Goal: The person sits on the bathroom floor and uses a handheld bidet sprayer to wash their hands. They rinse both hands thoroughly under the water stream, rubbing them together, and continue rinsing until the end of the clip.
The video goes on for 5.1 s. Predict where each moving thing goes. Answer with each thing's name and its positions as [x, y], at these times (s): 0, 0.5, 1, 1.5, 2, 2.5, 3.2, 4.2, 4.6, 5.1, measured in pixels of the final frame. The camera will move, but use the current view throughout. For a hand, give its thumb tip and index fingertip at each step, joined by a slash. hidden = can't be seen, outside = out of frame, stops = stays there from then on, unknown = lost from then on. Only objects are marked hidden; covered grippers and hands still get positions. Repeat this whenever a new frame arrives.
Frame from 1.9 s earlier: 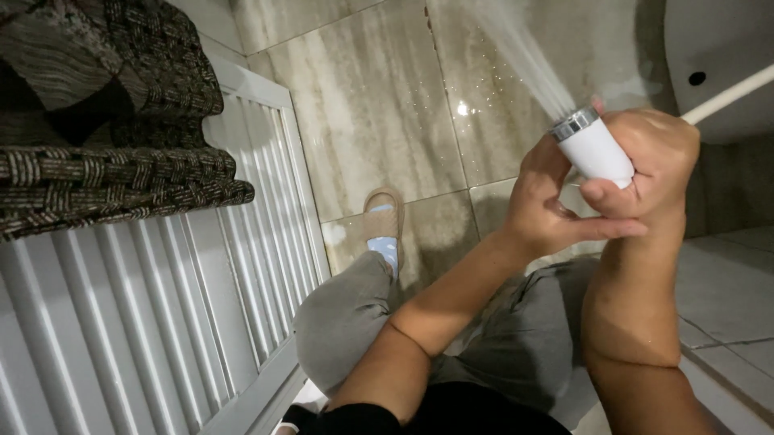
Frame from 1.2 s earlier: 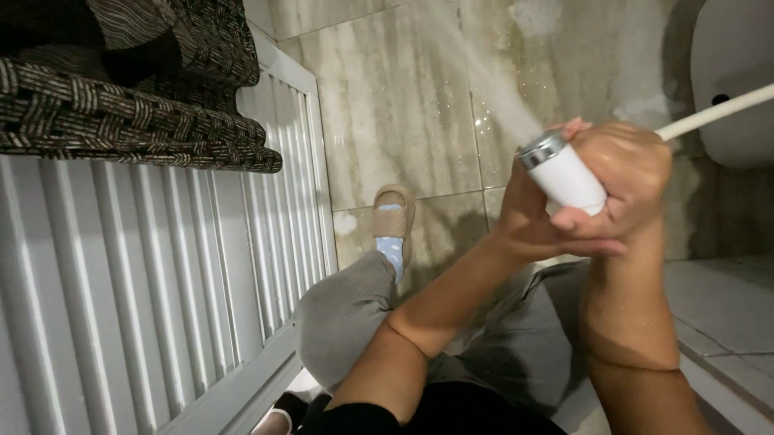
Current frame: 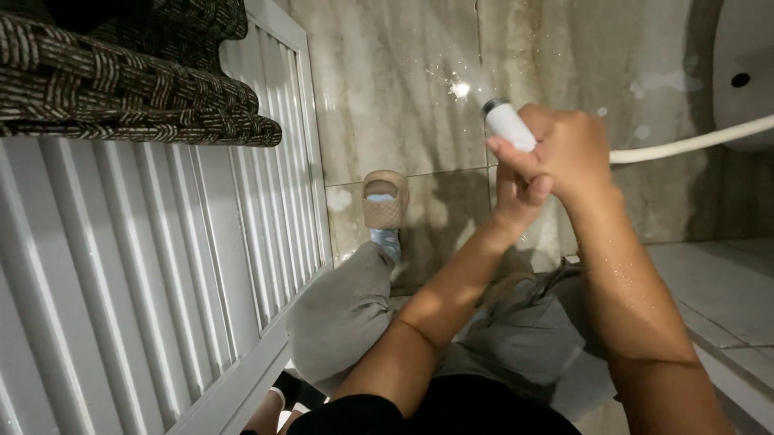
white handheld bidet sprayer: [512, 127] [559, 110] [576, 112] [580, 114] [585, 113] [588, 113] [586, 112] [723, 101] outside outside
left hand: [542, 187]/[534, 137] [589, 188]/[575, 148] [607, 196]/[592, 110] [611, 198]/[599, 116] [616, 199]/[602, 112] [618, 199]/[606, 111] [617, 198]/[601, 105] [707, 214]/[702, 122] outside outside
right hand: [486, 146]/[518, 138] [531, 127]/[566, 129] [550, 131]/[580, 124] [551, 127]/[579, 124] [555, 127]/[586, 128] [559, 128]/[588, 127] [556, 127]/[584, 123] [706, 114]/[715, 123] outside outside

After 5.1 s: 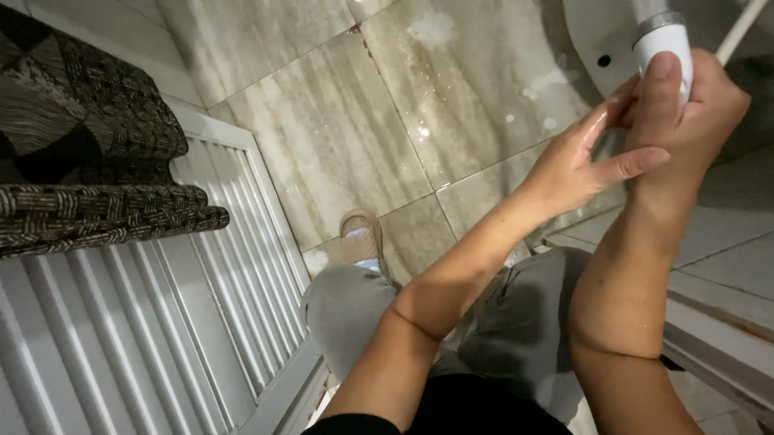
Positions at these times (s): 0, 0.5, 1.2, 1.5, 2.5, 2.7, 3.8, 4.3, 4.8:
white handheld bidet sprayer: [665, 52] outside [540, 137] [583, 97] outside outside outside outside outside
left hand: [655, 166]/[634, 84] [655, 108]/[663, 55] [481, 49]/[473, 27] [494, 68]/[501, 56] [486, 27]/[505, 18] [469, 9]/outside [516, 8]/outside [500, 1]/outside outside
right hand: [667, 72]/[644, 93] outside/[733, 93] [517, 140]/[540, 150] [554, 91]/[574, 118] outside/[501, 19] outside outside outside outside

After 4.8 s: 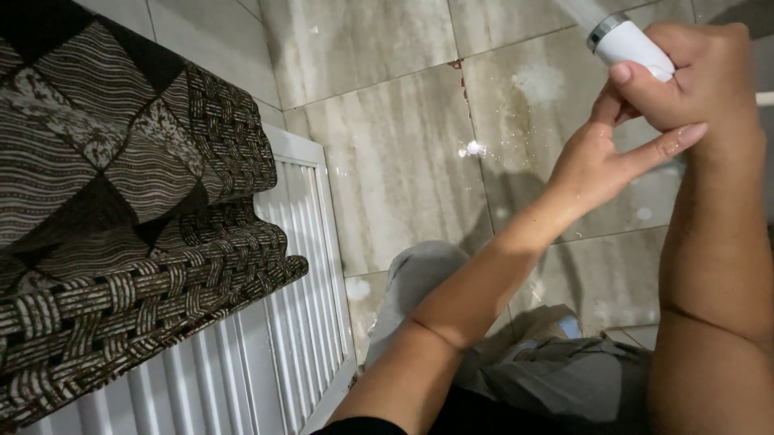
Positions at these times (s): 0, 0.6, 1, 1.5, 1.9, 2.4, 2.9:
white handheld bidet sprayer: [634, 51] [595, 81] [558, 146] [599, 171] [640, 205] [662, 199] [715, 79]
left hand: [697, 141]/[640, 77] [686, 146]/[612, 102] [639, 184]/[621, 161] [627, 215]/[614, 200] [549, 137]/[539, 128] [577, 169]/[575, 167] [593, 117]/[615, 94]
right hand: [616, 73]/[639, 71] [579, 100]/[596, 95] [544, 164]/[569, 167] [570, 196]/[608, 196] [610, 224]/[634, 223] [643, 204]/[685, 215] [669, 103]/[708, 112]

